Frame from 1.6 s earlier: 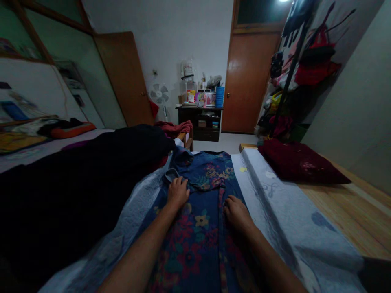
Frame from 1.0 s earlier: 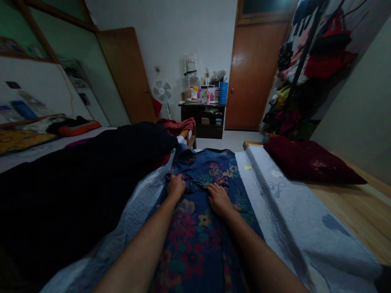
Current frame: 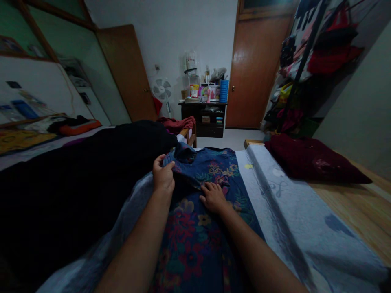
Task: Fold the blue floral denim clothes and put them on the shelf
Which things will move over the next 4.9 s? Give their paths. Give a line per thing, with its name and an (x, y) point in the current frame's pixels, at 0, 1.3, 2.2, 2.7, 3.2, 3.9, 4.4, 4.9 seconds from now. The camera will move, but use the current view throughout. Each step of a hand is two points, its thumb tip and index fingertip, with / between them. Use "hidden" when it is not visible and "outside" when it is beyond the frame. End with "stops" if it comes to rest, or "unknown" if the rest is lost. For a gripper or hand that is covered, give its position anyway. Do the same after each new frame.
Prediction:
left hand: (174, 162)/(165, 155) (199, 189)/(193, 184) (211, 190)/(210, 179) (217, 204)/(213, 194) (226, 242)/(220, 211) (232, 255)/(223, 218) (231, 257)/(228, 232) (226, 205)/(230, 193)
right hand: (200, 196)/(200, 185) (239, 204)/(236, 196) (254, 241)/(243, 221) (255, 236)/(248, 227) (258, 248)/(256, 231) (263, 252)/(260, 236) (265, 262)/(260, 242) (238, 222)/(234, 204)

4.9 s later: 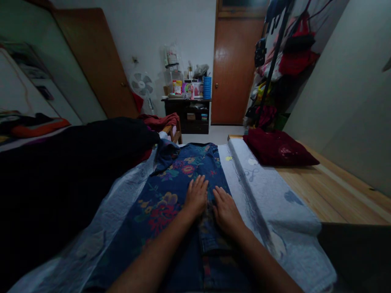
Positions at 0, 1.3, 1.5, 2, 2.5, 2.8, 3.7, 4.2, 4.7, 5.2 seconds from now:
blue floral denim garment: (182, 205) (184, 191) (183, 191) (184, 190) (184, 191) (184, 191) (185, 192) (187, 194) (185, 196) (186, 200)
left hand: (206, 193)/(209, 183) (201, 172)/(197, 169) (198, 174)/(196, 171) (207, 177)/(205, 169) (211, 181)/(204, 169) (212, 180)/(204, 169) (210, 179)/(204, 169) (208, 179)/(205, 169) (206, 180)/(211, 173) (209, 179)/(210, 173)
right hand: (216, 206)/(213, 192) (209, 149)/(209, 151) (210, 149)/(209, 149) (205, 152)/(205, 149) (200, 155)/(204, 150) (203, 153)/(206, 147) (204, 159)/(207, 154) (210, 171)/(213, 164) (212, 183)/(211, 173) (216, 205)/(220, 191)

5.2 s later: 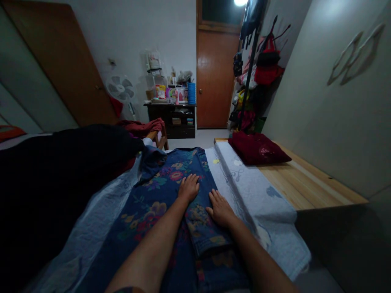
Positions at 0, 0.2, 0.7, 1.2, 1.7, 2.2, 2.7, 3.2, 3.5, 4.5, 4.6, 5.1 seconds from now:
blue floral denim garment: (175, 208) (175, 208) (173, 210) (172, 214) (172, 214) (172, 215) (172, 215) (169, 217) (167, 217) (172, 207) (173, 205) (174, 205)
left hand: (198, 183)/(199, 177) (199, 188)/(201, 181) (210, 240)/(207, 215) (207, 239)/(203, 215) (206, 241)/(204, 233) (207, 242)/(205, 220) (205, 245)/(207, 228) (208, 262)/(208, 236) (201, 276)/(206, 247) (163, 177)/(159, 166) (161, 170)/(153, 157) (158, 160)/(145, 156)
right hand: (206, 208)/(210, 193) (210, 214)/(213, 198) (212, 214)/(213, 200) (209, 229)/(207, 212) (213, 232)/(214, 212) (211, 237)/(210, 218) (223, 241)/(221, 223) (215, 254)/(211, 233) (221, 242)/(218, 234) (186, 180)/(186, 175) stops

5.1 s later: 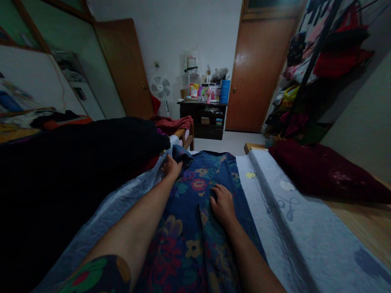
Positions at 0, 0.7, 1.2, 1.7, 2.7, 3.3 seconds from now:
left hand: (181, 162)/(169, 156) (195, 191)/(201, 179) (172, 190)/(170, 177) (172, 188)/(173, 179) (169, 187)/(173, 184) (165, 200)/(165, 196)
right hand: (213, 197)/(211, 189) (215, 195)/(217, 182) (212, 198)/(217, 182) (215, 171)/(218, 165) (233, 167)/(240, 161) (240, 164)/(243, 160)

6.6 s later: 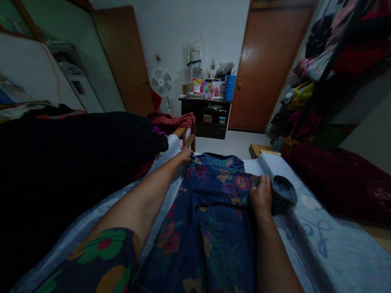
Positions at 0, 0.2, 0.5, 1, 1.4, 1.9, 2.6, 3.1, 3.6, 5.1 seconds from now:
blue floral denim garment: (209, 218) (209, 218) (209, 218) (210, 219) (210, 218) (209, 218) (208, 219) (207, 231) (207, 250) outside
right hand: (255, 186)/(261, 174) (254, 187)/(255, 175) (252, 189)/(249, 184) (261, 182)/(258, 180) (265, 181)/(264, 176) (254, 188)/(255, 183) (239, 185)/(238, 181) (239, 188)/(240, 180) (241, 189)/(241, 183) outside

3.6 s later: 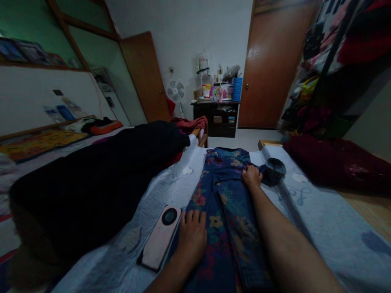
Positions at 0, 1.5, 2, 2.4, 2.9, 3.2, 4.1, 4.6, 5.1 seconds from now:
blue floral denim garment: (222, 205) (225, 218) (224, 221) (228, 224) (230, 217) (230, 217) (231, 216) stops
left hand: (206, 231)/(209, 215) (211, 281)/(213, 253) (192, 268)/(201, 254) (201, 274)/(210, 263) (204, 275)/(215, 262) (205, 275)/(215, 261) (222, 278)/(232, 263) (225, 200)/(226, 193) (222, 184)/(224, 176)
right hand: (246, 171)/(246, 167) (236, 246)/(234, 223) (210, 225)/(205, 214) (240, 200)/(234, 195) (267, 180)/(266, 171) (271, 181)/(270, 182) (305, 169)/(308, 168) (292, 170)/(292, 170) (304, 155)/(305, 154)

